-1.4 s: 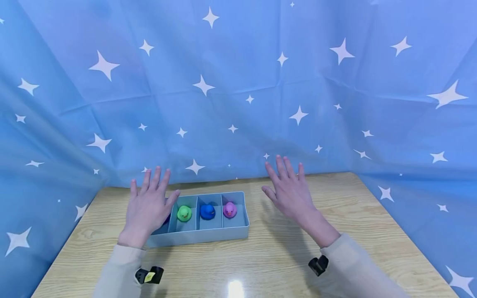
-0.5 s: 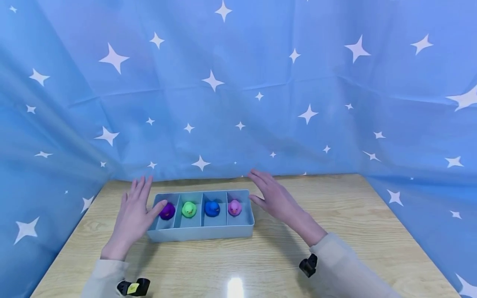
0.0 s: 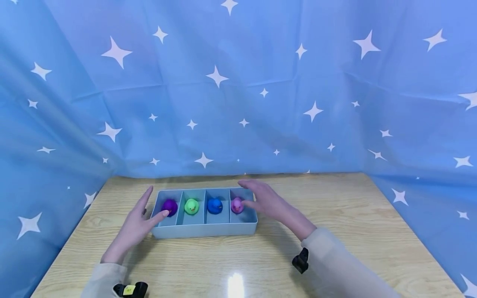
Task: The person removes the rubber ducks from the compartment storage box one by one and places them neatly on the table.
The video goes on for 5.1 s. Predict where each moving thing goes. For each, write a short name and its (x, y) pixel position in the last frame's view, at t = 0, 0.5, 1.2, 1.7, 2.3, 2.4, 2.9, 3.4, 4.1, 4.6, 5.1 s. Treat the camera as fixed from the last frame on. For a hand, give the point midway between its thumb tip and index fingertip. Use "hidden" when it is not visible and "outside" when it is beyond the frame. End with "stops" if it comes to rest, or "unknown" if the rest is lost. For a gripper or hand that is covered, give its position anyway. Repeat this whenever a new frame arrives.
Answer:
pink rubber duck: (237, 205) (237, 205) (237, 203) (238, 203) (238, 199) (240, 196) (253, 185) (263, 191) (270, 205) stops
right hand: (245, 194) (239, 203) (240, 205) (239, 204) (239, 201) (242, 199) (256, 188) (267, 192) (274, 207) (272, 210) (271, 211)

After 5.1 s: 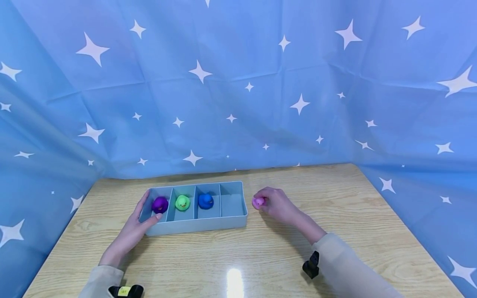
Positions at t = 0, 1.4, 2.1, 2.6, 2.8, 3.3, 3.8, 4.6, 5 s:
right hand: (262, 205) (244, 195) (228, 197) (217, 198) (215, 196) (208, 194) (206, 194) (205, 187) (207, 193)

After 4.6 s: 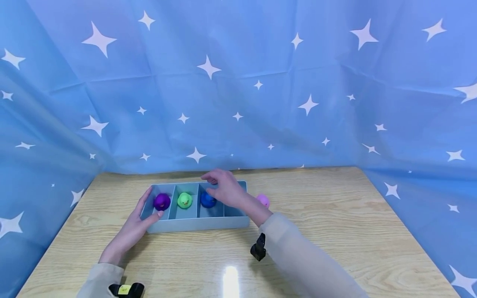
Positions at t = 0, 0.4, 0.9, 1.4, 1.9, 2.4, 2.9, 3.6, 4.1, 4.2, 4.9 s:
blue rubber duck: (208, 199) (208, 199) (208, 200) (207, 200) (207, 203) (207, 201) (206, 198) (206, 196) (221, 194) (224, 194) (236, 203)
right hand: (209, 185) (210, 192) (211, 193) (211, 197) (210, 201) (208, 201) (206, 198) (209, 195) (225, 192) (228, 193) (240, 201)

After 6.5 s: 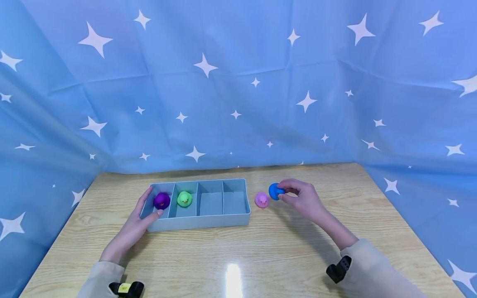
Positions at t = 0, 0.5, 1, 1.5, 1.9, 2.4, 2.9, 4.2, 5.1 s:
blue rubber duck: (277, 191) (284, 197) stops
right hand: (284, 193) (290, 197) (288, 199) (288, 199) (288, 199) (288, 195) (283, 191) (259, 198) (254, 197)

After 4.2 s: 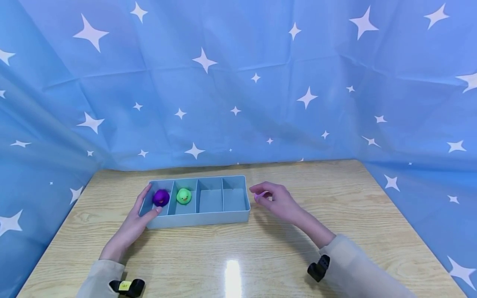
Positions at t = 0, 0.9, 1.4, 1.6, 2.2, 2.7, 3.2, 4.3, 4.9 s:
right hand: (259, 195) (254, 194) (246, 189) (240, 188) (225, 187) (208, 189) (191, 189) (185, 196) (186, 198)

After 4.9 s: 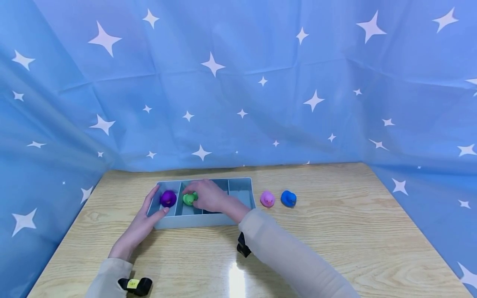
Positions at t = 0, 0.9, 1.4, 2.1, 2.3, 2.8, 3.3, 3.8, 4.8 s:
green rubber duck: (189, 199) (189, 198) (189, 202) (189, 203) (189, 201) (190, 195) (205, 190) (232, 189) (258, 186)
right hand: (193, 199) (195, 200) (191, 202) (191, 202) (190, 201) (193, 194) (211, 190) (238, 190) (266, 185)

